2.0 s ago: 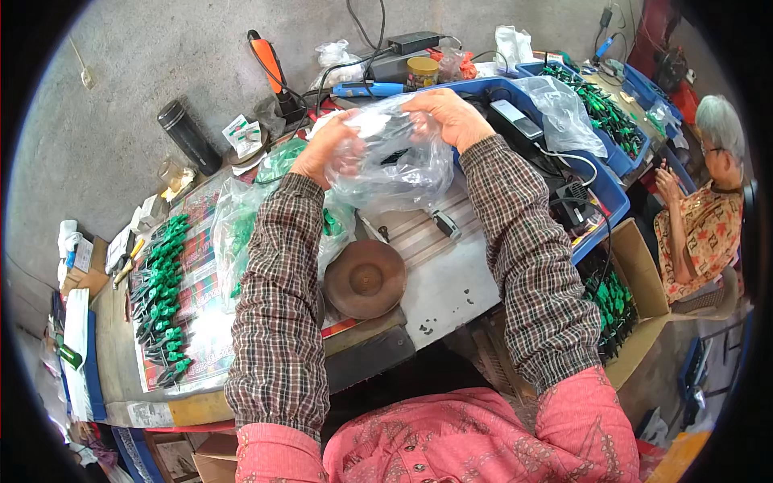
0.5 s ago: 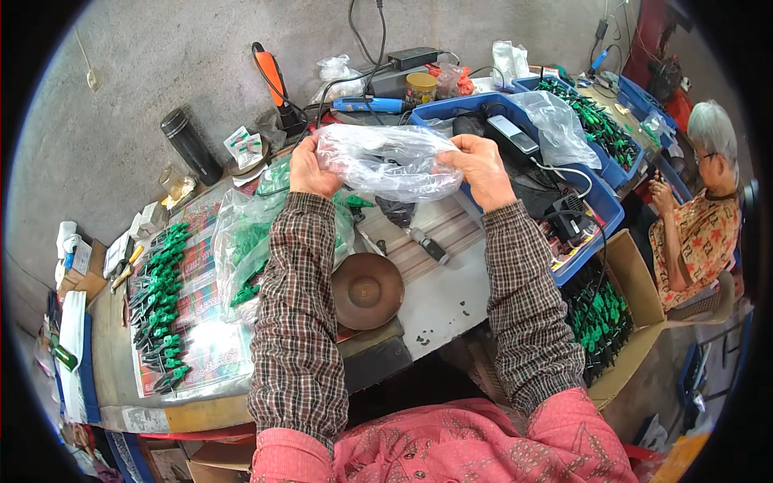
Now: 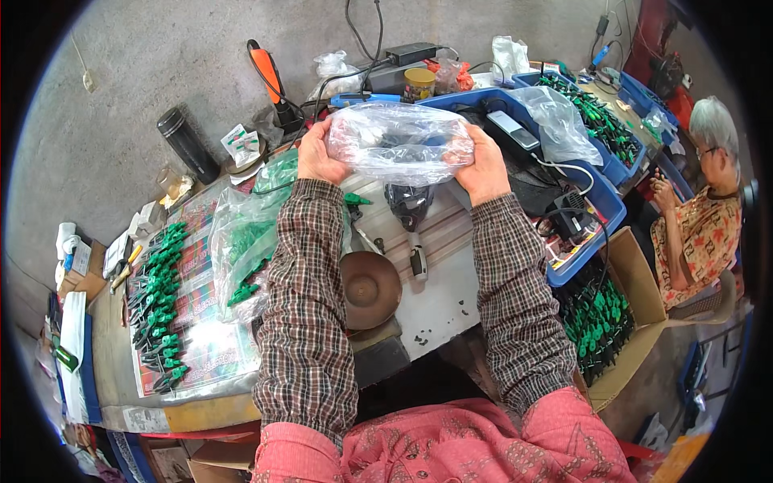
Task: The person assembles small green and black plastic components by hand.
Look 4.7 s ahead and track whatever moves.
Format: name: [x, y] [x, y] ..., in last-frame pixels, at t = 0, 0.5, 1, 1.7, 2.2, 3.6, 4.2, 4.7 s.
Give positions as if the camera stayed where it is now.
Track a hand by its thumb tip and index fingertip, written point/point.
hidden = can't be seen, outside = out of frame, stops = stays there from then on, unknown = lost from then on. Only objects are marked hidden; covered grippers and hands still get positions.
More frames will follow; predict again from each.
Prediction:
clear plastic bag of small black parts: [401, 151] [389, 166] [397, 170] [409, 164] [396, 165] [406, 180] stops
left hand: [325, 121]/[340, 113] [339, 128]/[352, 127] [371, 161]/[342, 143] [360, 157]/[356, 149] [358, 138]/[363, 136] [383, 140]/[384, 125] [373, 154]/[368, 139] [383, 156]/[384, 152]
right hand: [458, 124]/[447, 123] [412, 151]/[420, 127] [415, 122]/[413, 125] [425, 113]/[427, 113] [396, 188]/[399, 156] [390, 152]/[391, 130] [417, 140]/[410, 125] [409, 144]/[412, 122]

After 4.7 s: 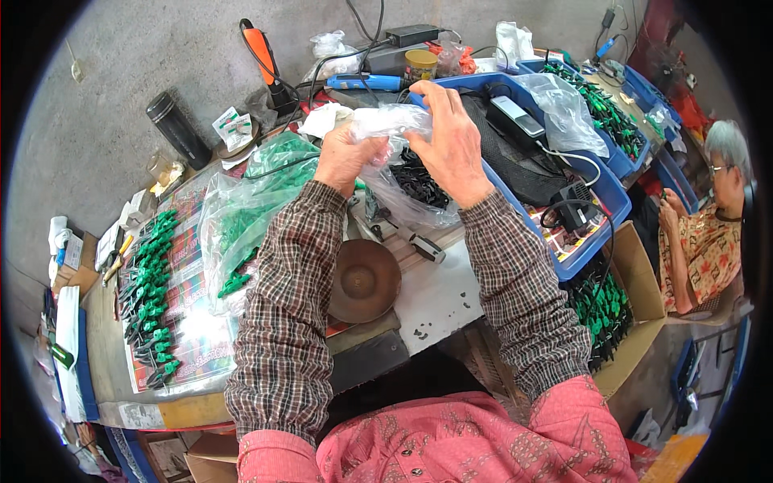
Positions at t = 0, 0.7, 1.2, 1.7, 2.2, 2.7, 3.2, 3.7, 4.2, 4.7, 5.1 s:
clear plastic bag of small black parts: [405, 167] [412, 174] [409, 182] [413, 176] [403, 169] [403, 170] [417, 156] stops
left hand: [384, 138]/[385, 134] [394, 141]/[387, 124] [384, 149]/[385, 144] [395, 206]/[398, 194] [385, 217]/[386, 195] [383, 193]/[387, 179] [347, 213]/[346, 198] [338, 208]/[337, 199] [301, 231]/[304, 220] [269, 279]/[271, 267] [268, 329]/[266, 315]
right hand: [412, 126]/[416, 102] [429, 110]/[426, 112] [404, 155]/[404, 134] [404, 125]/[411, 118] [413, 107]/[415, 101] [403, 132]/[400, 113] [393, 195]/[382, 180] [401, 181]/[390, 172] [354, 179]/[352, 172] [350, 166]/[348, 167] [358, 193]/[361, 194]

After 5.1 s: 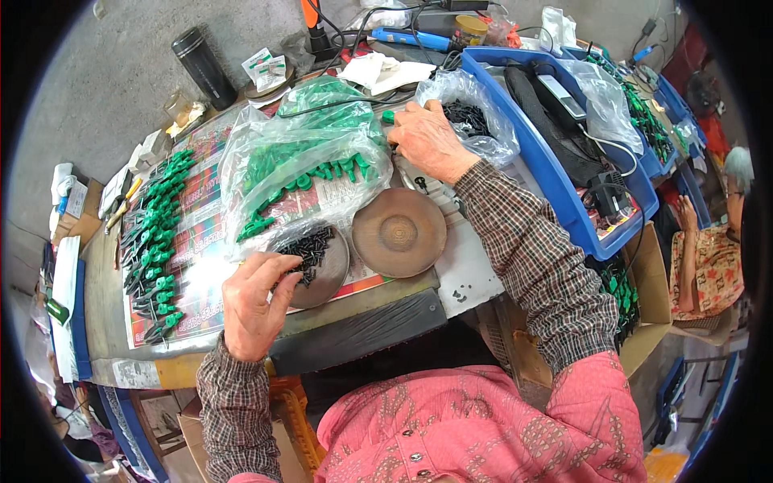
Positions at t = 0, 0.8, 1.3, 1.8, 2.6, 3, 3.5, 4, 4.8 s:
black plastic clip with metal pin: hidden hidden hidden hidden hidden hidden hidden [234, 423] [262, 399]
left hand: [293, 278]/[292, 261] [204, 323]/[202, 317] [172, 385]/[168, 381] [226, 435]/[225, 434] [260, 422]/[257, 418] [271, 419]/[265, 416] [276, 408]/[264, 408] [237, 425]/[232, 426] [247, 400]/[243, 385]
right hand: [400, 142]/[402, 144] [417, 151]/[417, 146] [433, 133]/[430, 128] [443, 118]/[435, 108] [457, 120]/[454, 102] [398, 127]/[396, 104] [331, 167]/[325, 146] [318, 209]/[314, 192] [298, 407]/[283, 389]

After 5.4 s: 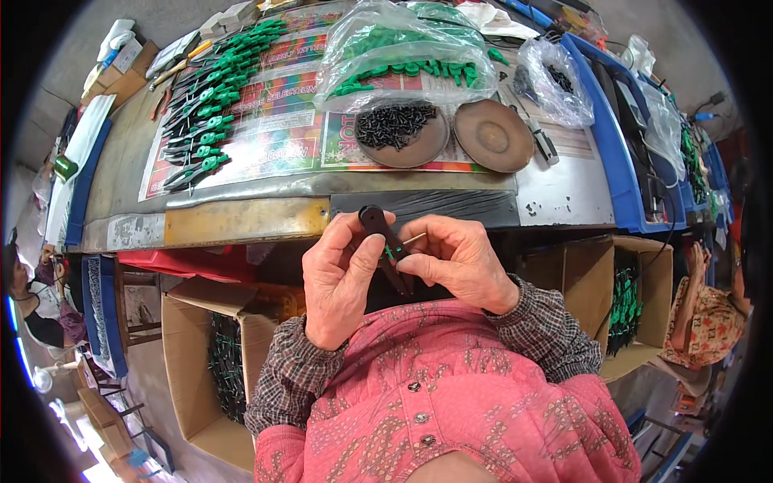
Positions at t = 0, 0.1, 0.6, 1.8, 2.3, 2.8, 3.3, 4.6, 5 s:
black plastic clip with metal pin: [388, 248] [393, 248] [394, 256] [421, 278] [423, 274] [422, 272] [409, 274] stops
small black spring: hidden hidden hidden hidden hidden [417, 250] [411, 230] stops
left hand: [380, 239]/[387, 222] [385, 239]/[392, 221] [386, 242]/[395, 225] [426, 268]/[426, 254] [425, 266]/[424, 258] [419, 259]/[422, 259] [408, 249]/[411, 250] [405, 259]/[408, 245] [406, 260]/[409, 250]
right hand: [404, 262]/[399, 247] [405, 262]/[397, 243] [400, 275]/[395, 251] [439, 236]/[437, 235] [430, 245]/[434, 236] [427, 247]/[431, 237] [414, 280]/[421, 262] [417, 265]/[413, 266] [416, 266]/[416, 269]

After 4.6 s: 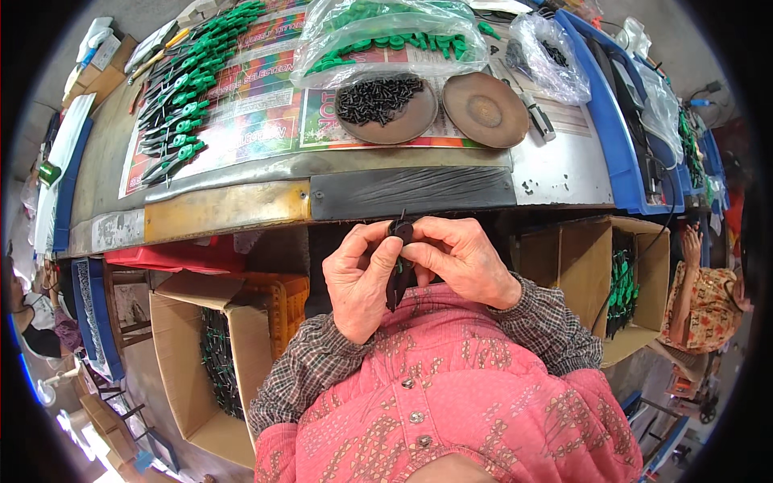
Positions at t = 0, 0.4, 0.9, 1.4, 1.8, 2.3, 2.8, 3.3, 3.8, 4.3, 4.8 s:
black plastic clip with metal pin: [399, 263] [399, 264] [411, 274] [412, 268] [409, 248] [393, 250] [396, 248] [401, 251] [415, 265] [421, 276] [426, 268]
green plastic threaded connector: hidden hidden hidden hidden hidden hidden [445, 27] [473, 118] [450, 207] [450, 220] [456, 231]
small black spring: [402, 216] [396, 216] [402, 213] [409, 210] [415, 207] [404, 209] [405, 210] [413, 206] hidden hidden hidden
left hand: [395, 243]/[398, 228] [396, 245]/[399, 233] [410, 253]/[413, 247] [416, 257]/[412, 249] [405, 237]/[405, 233] [392, 239]/[392, 235] [396, 239]/[397, 235] [402, 237]/[406, 232] [419, 250]/[422, 244] [427, 263]/[430, 259] [431, 270]/[429, 263]
right hand: [408, 250]/[403, 251] [407, 250]/[407, 253] [419, 226]/[411, 233] [417, 236]/[422, 235] [440, 168]/[439, 159] [448, 49]/[446, 48] [447, 33]/[442, 25] [485, 116]/[477, 107] [467, 200]/[455, 189] [466, 206]/[452, 203] [469, 218]/[457, 213]

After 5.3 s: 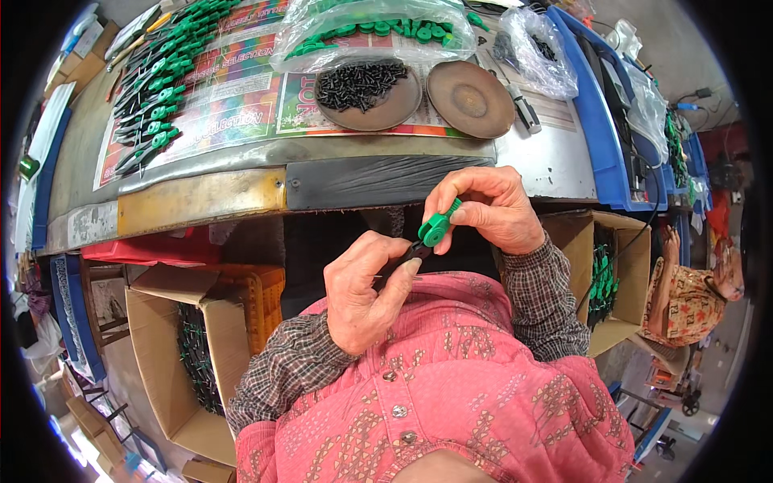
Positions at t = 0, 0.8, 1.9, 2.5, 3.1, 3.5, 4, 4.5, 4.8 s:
black plastic clip with metal pin: [402, 262] [396, 270] [399, 298] [402, 287] [378, 272] [365, 270] [344, 255] [327, 231] [345, 232]
green plastic threaded connector: [437, 226] [429, 243] [419, 243] [421, 234] [388, 214] [372, 212] [347, 187] [327, 154] [344, 160]
left hand: [409, 263]/[406, 254] [411, 265]/[408, 254] [412, 264]/[411, 268] [412, 256]/[413, 256] [384, 240]/[383, 234] [369, 239]/[367, 232] [345, 218]/[344, 212] [327, 189]/[328, 181] [344, 192]/[340, 184]
right hand: [452, 213]/[441, 211] [440, 236]/[429, 228] [428, 225]/[418, 229] [431, 218]/[418, 212] [444, 138]/[448, 120] [385, 141]/[384, 98] [382, 138]/[379, 111] [398, 136]/[400, 126] [396, 176]/[400, 160]

